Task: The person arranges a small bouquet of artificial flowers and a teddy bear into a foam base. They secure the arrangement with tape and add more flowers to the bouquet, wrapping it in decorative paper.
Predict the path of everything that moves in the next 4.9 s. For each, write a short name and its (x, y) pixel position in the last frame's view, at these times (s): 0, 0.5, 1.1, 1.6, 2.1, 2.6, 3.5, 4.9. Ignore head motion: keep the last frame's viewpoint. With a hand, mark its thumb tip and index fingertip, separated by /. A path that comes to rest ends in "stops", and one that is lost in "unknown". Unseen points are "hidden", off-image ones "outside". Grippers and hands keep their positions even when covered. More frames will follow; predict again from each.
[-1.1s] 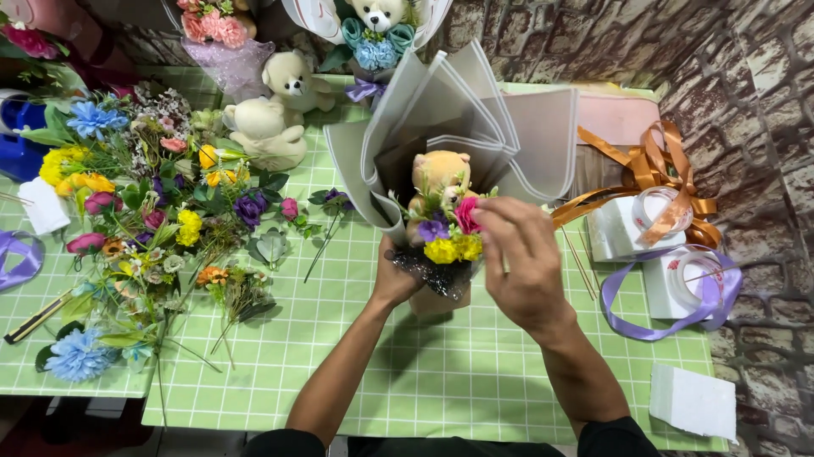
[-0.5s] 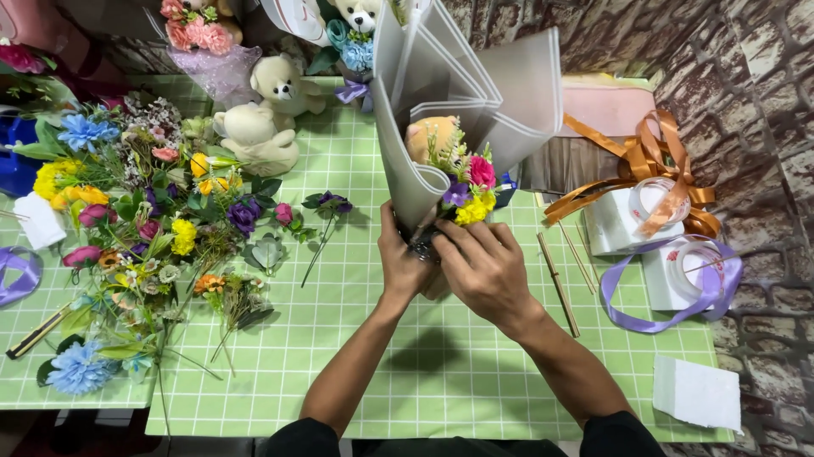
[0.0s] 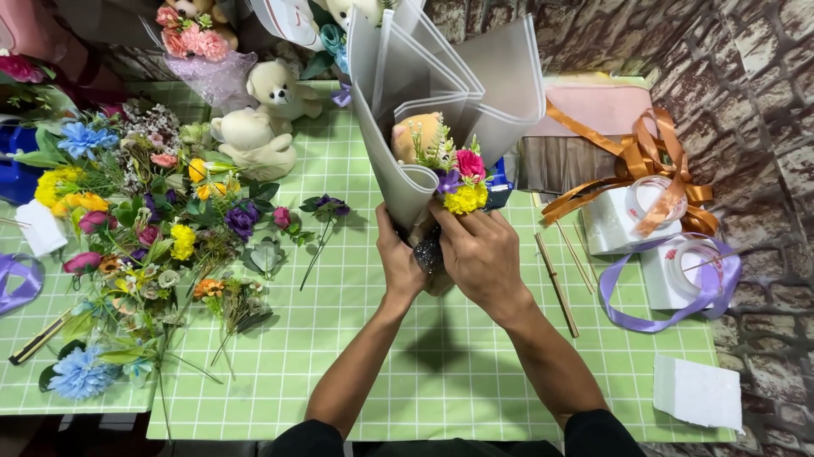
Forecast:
left hand: (425, 220)/(405, 201) (435, 228)/(414, 208) (446, 226)/(417, 206) (451, 233)/(421, 202) (446, 211)/(424, 198) (444, 215)/(418, 197) (449, 217)/(419, 196) (454, 231)/(426, 200)
right hand: (447, 220)/(430, 205) (446, 207)/(450, 223) (446, 219)/(467, 245) (450, 210)/(468, 242) (439, 203)/(448, 211) (450, 196)/(456, 208) (453, 201)/(464, 225) (444, 204)/(451, 225)

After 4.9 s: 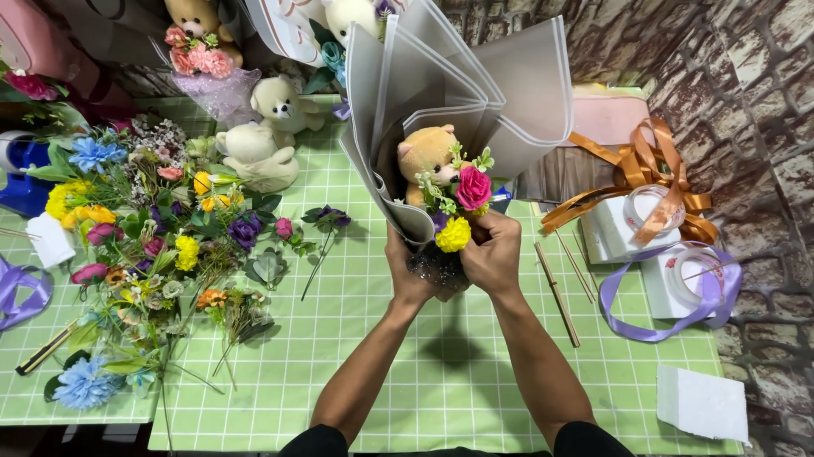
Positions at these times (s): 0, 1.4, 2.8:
teddy bear and flower bouquet in gray wrapping paper: (445, 157) (433, 146) (432, 143)
left hand: (450, 241)/(422, 211) (438, 223)/(415, 210) (440, 219)/(411, 191)
right hand: (440, 215)/(447, 235) (439, 218)/(434, 218) (440, 222)/(440, 217)

